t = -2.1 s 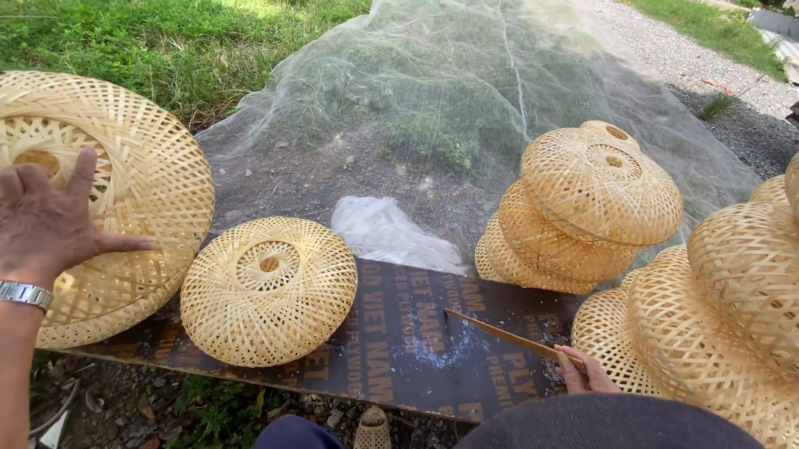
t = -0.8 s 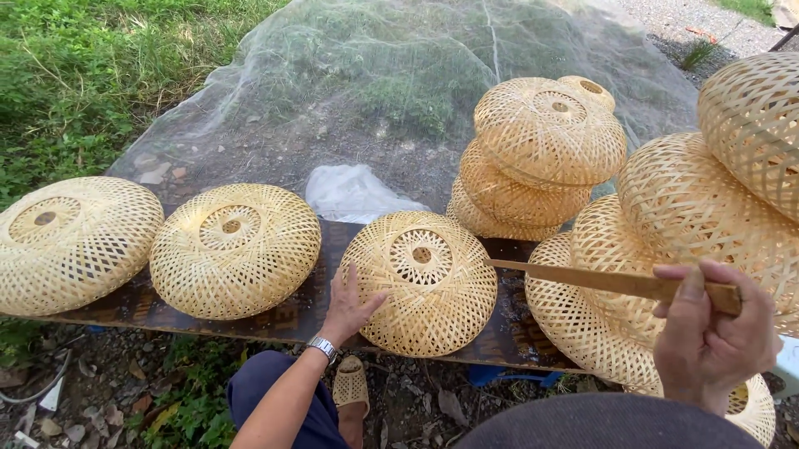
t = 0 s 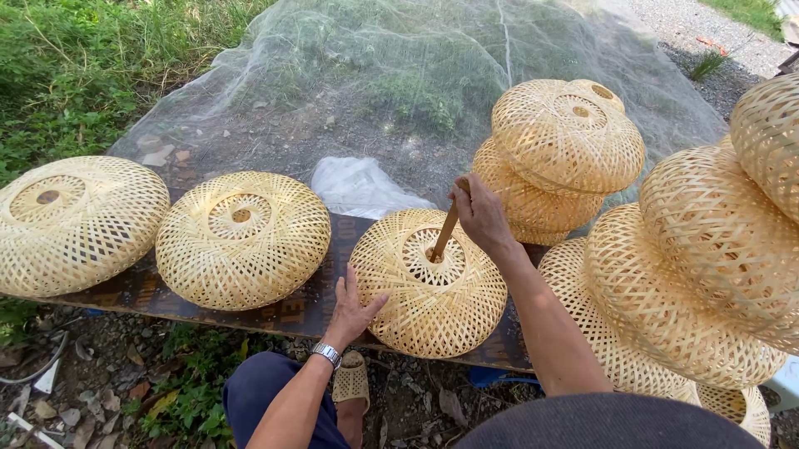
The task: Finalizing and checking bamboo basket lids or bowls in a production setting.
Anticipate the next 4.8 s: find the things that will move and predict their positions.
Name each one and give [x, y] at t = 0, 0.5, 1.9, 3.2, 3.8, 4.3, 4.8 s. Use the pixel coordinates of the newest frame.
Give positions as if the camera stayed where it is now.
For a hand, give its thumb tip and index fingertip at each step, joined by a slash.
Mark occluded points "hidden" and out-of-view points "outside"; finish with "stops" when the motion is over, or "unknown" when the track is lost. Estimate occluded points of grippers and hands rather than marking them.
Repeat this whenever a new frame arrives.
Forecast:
woven bamboo lid: [428, 283] [424, 281] [416, 289] [411, 287] stops
flat bamboo measuring stick: [448, 224] [445, 220] [507, 245] stops
left hand: [386, 298]/[348, 266] [388, 303]/[351, 267] [431, 302]/[411, 229] [427, 305]/[422, 241] stops
right hand: [457, 190]/[458, 186] [458, 188]/[458, 185] [445, 260]/[458, 236] [423, 270]/[436, 248] [418, 271]/[432, 251] stops

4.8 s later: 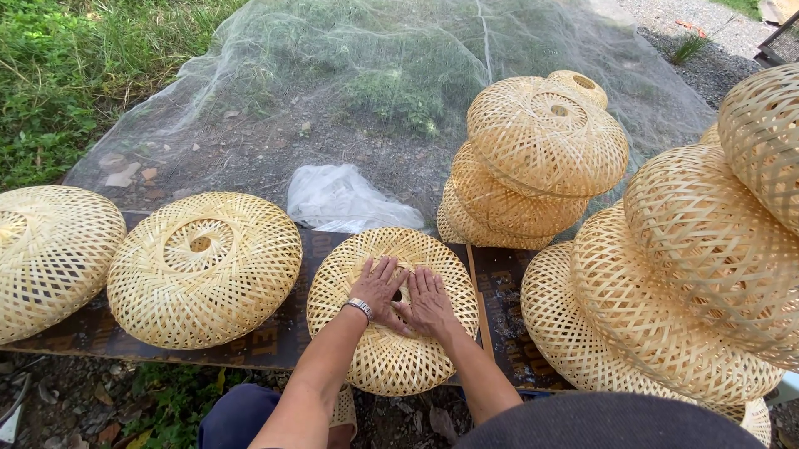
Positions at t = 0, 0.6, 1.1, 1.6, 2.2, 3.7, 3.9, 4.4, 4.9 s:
left hand: [406, 339]/[405, 268] [405, 340]/[402, 273] [405, 342]/[401, 272] [407, 342]/[404, 272] [406, 341]/[404, 272] [407, 340]/[401, 269] [406, 338]/[402, 270] [401, 343]/[391, 265] [398, 333]/[375, 267]
right hand: [395, 301]/[413, 271] [395, 302]/[410, 271] [403, 293]/[413, 265] [410, 303]/[431, 278] [414, 320]/[431, 287] [407, 342]/[421, 301] [410, 335]/[420, 300] [400, 327]/[409, 288] [408, 327]/[396, 272]

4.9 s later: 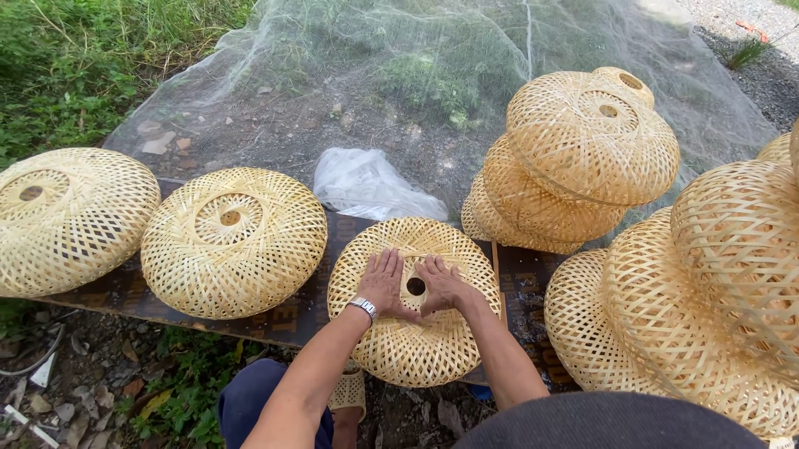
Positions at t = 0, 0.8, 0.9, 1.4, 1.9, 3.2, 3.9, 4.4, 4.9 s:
left hand: [417, 324]/[399, 255] [413, 319]/[380, 257] [412, 324]/[383, 260] [411, 325]/[380, 265] [416, 347]/[386, 291] [382, 270]/[341, 230] [406, 278]/[396, 249] [411, 293]/[403, 254] [410, 310]/[403, 262]
right hand: [427, 319]/[419, 263] [400, 307]/[414, 259] [400, 312]/[411, 259] [401, 312]/[411, 260] [398, 318]/[411, 261] [404, 328]/[410, 267] stops

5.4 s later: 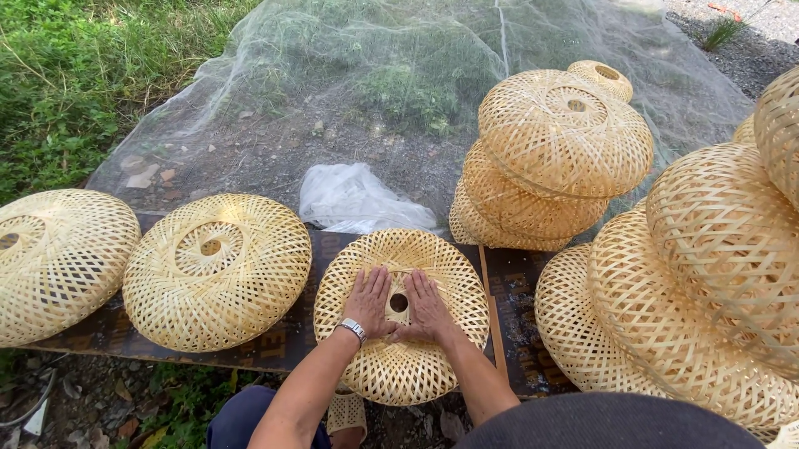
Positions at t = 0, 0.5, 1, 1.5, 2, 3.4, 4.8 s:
flat bamboo measuring stick: [493, 312] [493, 312] [493, 312] [493, 312] [493, 312] [583, 354] [379, 274]
left hand: [398, 327]/[387, 275] [400, 327]/[389, 276] [400, 326]/[388, 277] [404, 321]/[377, 265] [400, 322]/[370, 271] [345, 347]/[310, 344] [345, 345]/[311, 341]
right hand: [391, 340]/[410, 275] [392, 344]/[407, 278] [397, 343]/[410, 275] [401, 339]/[417, 268] [405, 340]/[423, 269] [658, 330]/[667, 320] [391, 226]/[394, 210]

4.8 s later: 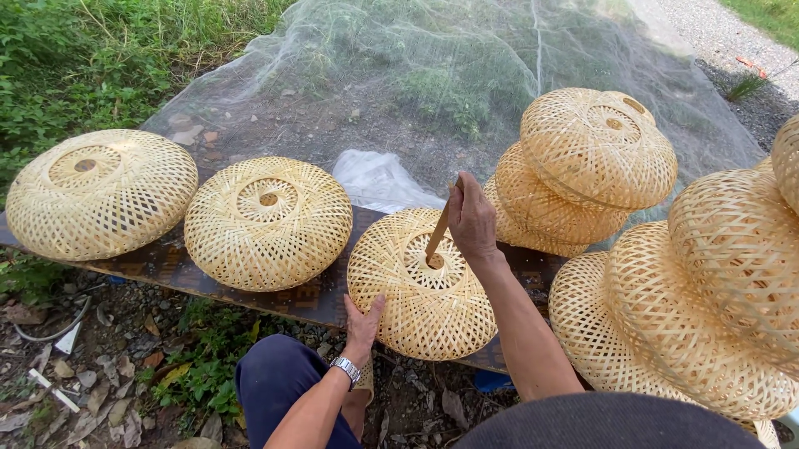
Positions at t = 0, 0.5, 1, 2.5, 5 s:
woven bamboo lid: [423, 283] [426, 284] [428, 283] [292, 174] [266, 187]
flat bamboo measuring stick: [442, 224] [478, 230] [542, 295] [504, 284] [504, 284]
pale woven bamboo lid: [101, 195] [101, 195] [101, 195] [101, 195] [42, 163]
left hand: [383, 298]/[346, 294] [380, 297]/[345, 293] [370, 292]/[345, 294] [210, 192]/[210, 188] [106, 226]/[59, 149]
right hand: [454, 188]/[460, 174] [505, 204]/[514, 191] [558, 336]/[560, 333] [366, 188]/[385, 174] unknown

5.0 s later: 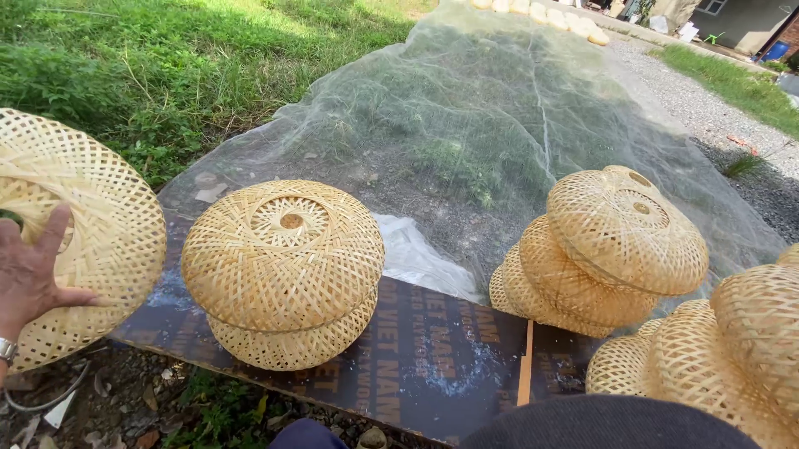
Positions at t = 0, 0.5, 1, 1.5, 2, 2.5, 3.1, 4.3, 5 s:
flat bamboo measuring stick: [526, 362] [558, 434] outside outside [603, 317] [512, 305] [727, 395] [734, 417] [734, 417]
pale woven bamboo lid: [31, 237] [372, 242] [516, 366] [494, 372] [479, 365] [478, 365] [471, 366] stops
left hand: [93, 302]/[53, 221] [381, 342]/[390, 201] [515, 428]/[539, 339] [480, 407]/[481, 342] [444, 379]/[397, 328] [442, 379]/[396, 327] [426, 358]/[383, 318] [495, 381]/[464, 303] [500, 392]/[486, 316]

